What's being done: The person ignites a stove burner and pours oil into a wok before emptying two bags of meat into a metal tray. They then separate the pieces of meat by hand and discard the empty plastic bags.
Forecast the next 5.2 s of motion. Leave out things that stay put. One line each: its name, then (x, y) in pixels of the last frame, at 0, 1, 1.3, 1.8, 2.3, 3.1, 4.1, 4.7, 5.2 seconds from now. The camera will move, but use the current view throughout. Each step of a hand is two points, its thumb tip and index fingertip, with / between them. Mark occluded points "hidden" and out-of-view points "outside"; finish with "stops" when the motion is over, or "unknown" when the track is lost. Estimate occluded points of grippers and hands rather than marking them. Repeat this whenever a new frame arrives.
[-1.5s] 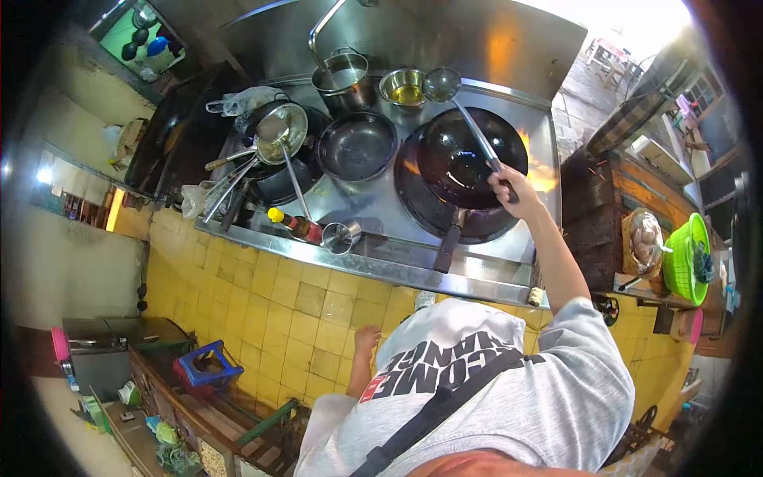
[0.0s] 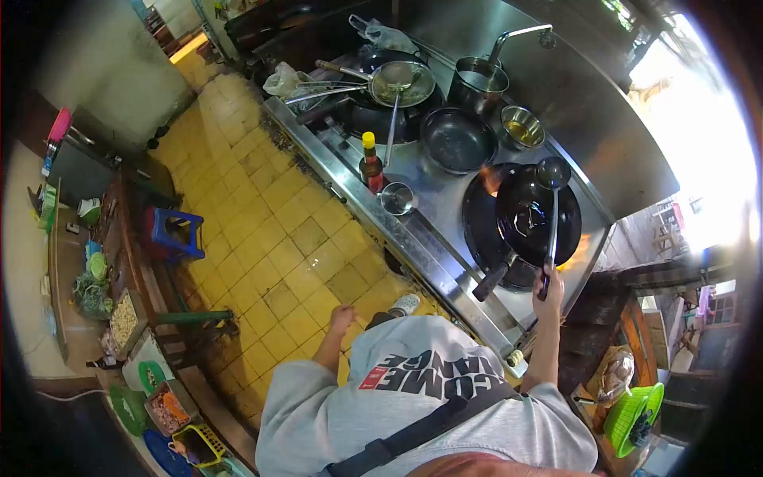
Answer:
long-handled steel ladle: (553, 221) (537, 256) (526, 268) (532, 247) stops
left hand: (353, 310)/(355, 309) (347, 321)/(348, 323) (361, 333)/(361, 332) (345, 388)/(342, 388) (325, 380)/(324, 378) (240, 251)/(243, 253) (273, 83)/(273, 82) (272, 77)/(270, 76) (266, 84)/(265, 75)
right hand: (546, 265)/(546, 265) (524, 304)/(524, 302) (516, 313)/(507, 309) (449, 349)/(471, 337) (410, 320)/(418, 321) (279, 163)/(283, 157) (282, 82)/(285, 83) (285, 80)/(289, 77) (291, 80)/(295, 76)

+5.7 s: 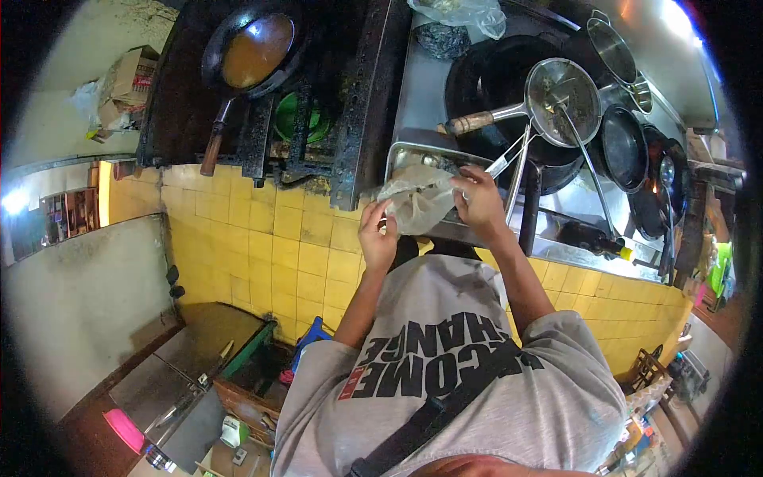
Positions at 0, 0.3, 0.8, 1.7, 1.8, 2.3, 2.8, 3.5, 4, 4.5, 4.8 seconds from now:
handful of raw meat pieces: hidden hidden hidden hidden hidden (432, 193) (437, 206) (442, 215) (439, 206) stops
left hand: (391, 216)/(390, 201) (397, 210)/(393, 190) (405, 215)/(394, 190) (406, 224)/(395, 199) (404, 224)/(394, 198) (400, 221)/(386, 194) (404, 229)/(396, 210) (430, 219)/(429, 209) (426, 213)/(425, 207) (428, 210)/(426, 196) (426, 209)/(427, 197)
right hand: (461, 192)/(455, 180) (443, 199)/(433, 187) (413, 196)/(413, 191) (405, 193)/(404, 186) (408, 195)/(406, 187) (433, 191)/(432, 183) (449, 209)/(443, 191) (440, 224)/(441, 201) (435, 215)/(434, 197) stops

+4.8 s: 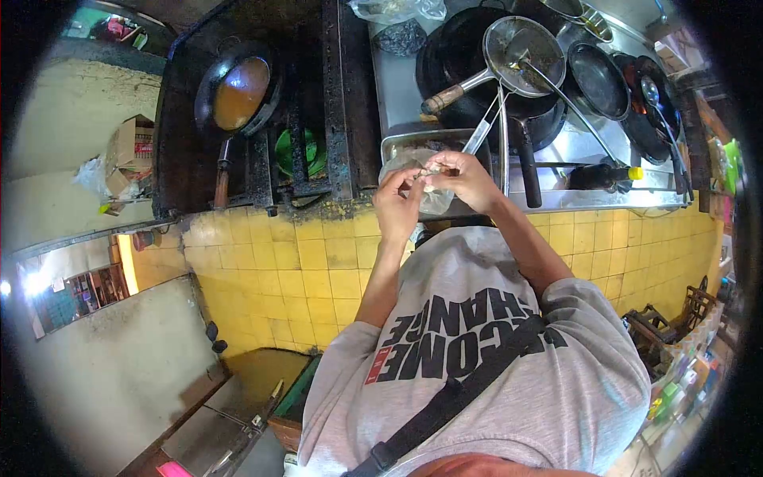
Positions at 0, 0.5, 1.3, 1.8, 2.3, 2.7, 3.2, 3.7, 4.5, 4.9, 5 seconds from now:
clear plastic bag of meat: (415, 178) (430, 185) (428, 180) stops
handful of raw meat pieces: (429, 174) (427, 155) (484, 143) (470, 145) (476, 144) (575, 123) (643, 106) (640, 101) (585, 95) stops
left hand: (420, 179)/(418, 168) (414, 154)/(414, 150) (410, 137)/(409, 131) (456, 151)/(453, 133) (475, 151)/(469, 135) (573, 124)/(569, 113) (640, 104)/(637, 97) (638, 90)/(635, 87) (614, 115)/(611, 110) (610, 105)/(606, 101) (609, 103)/(605, 100)
right hand: (429, 179)/(427, 170) (426, 156)/(422, 149) (491, 132)/(487, 130) (480, 137)/(473, 133) (498, 137)/(485, 129) (586, 114)/(568, 109) (644, 114)/(634, 102) (641, 102)/(635, 100) (582, 93)/(582, 93) stops

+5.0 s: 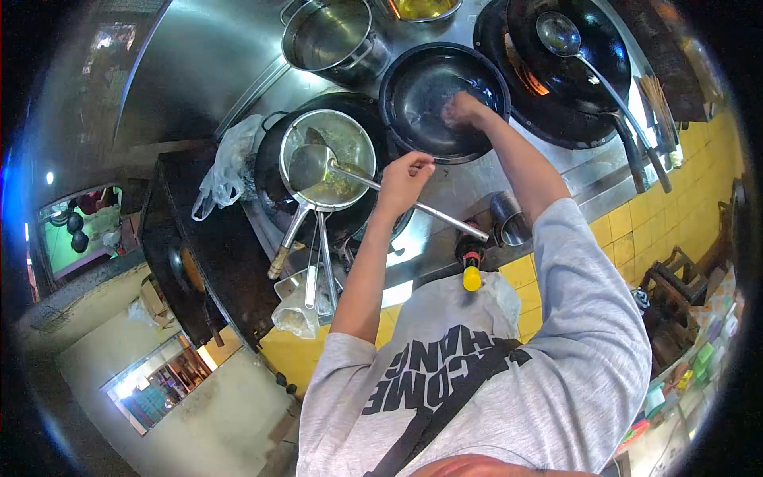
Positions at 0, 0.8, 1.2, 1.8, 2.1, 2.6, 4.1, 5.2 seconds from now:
handful of raw meat pieces: (451, 112) (452, 124) (455, 126) (456, 142) (453, 143) (448, 146) (453, 142) (456, 118)
left hand: (432, 168)/(430, 161) (439, 143)/(438, 128) (442, 144)/(446, 132) (446, 139)/(444, 129) (443, 136)/(442, 127) (437, 133)/(436, 126) (420, 131)/(424, 131) (429, 162)/(429, 158)
right hand: (444, 115)/(446, 114) (455, 134)/(437, 115) (461, 132)/(444, 116) (459, 157)/(436, 127) (462, 145)/(442, 125) (460, 145)/(448, 135) (468, 125)/(450, 128) (451, 109)/(449, 115)

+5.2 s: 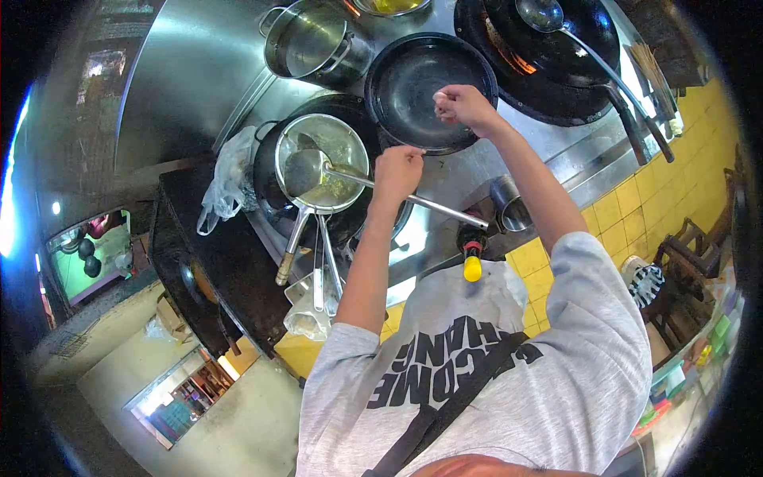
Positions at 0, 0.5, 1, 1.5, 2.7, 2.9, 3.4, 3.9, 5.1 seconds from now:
handful of raw meat pieces: (444, 107) (446, 105) (472, 86) (521, 74) (559, 40) stops
left hand: (418, 155)/(418, 151) (413, 147)/(412, 145) (413, 117)/(413, 111) (428, 111)/(431, 113) (420, 120)/(416, 118) (424, 120)/(419, 117) (438, 109)/(438, 107) (431, 105)/(431, 99) (377, 177)/(373, 177)
right hand: (436, 99)/(434, 105) (446, 109)/(446, 110) (474, 96)/(474, 96) (525, 66)/(521, 68) (579, 45)/(582, 42) (583, 45)/(585, 42) (452, 94)/(451, 90) (433, 102)/(427, 102) (578, 35)/(579, 25)

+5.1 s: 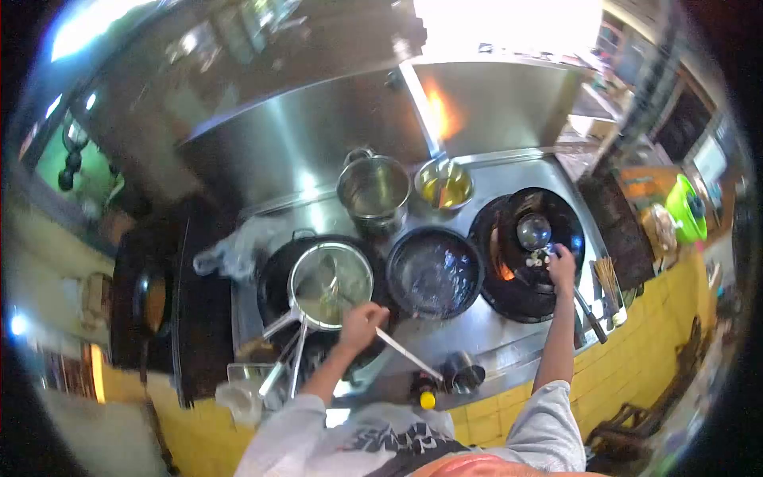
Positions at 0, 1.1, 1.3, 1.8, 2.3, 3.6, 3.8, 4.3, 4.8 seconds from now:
clear plastic bag of meat: (240, 401) (226, 407) (233, 406) (220, 409) (224, 413) (213, 415) (207, 418) (205, 424) (216, 409)
left hand: (384, 313)/(379, 312) (243, 413)/(234, 413) (239, 416)/(236, 415) (226, 418)/(233, 421) (233, 423)/(235, 418) (220, 422)/(222, 422) (214, 426)/(215, 424) (203, 432)/(203, 427) (197, 422)/(197, 415)
right hand: (553, 253)/(556, 246) (254, 410)/(243, 397) (261, 404)/(257, 395) (241, 403)/(240, 396) (239, 409)/(230, 401) (239, 400)/(218, 391) (235, 409)/(218, 397) (233, 438)/(219, 427) (254, 422)/(255, 402)

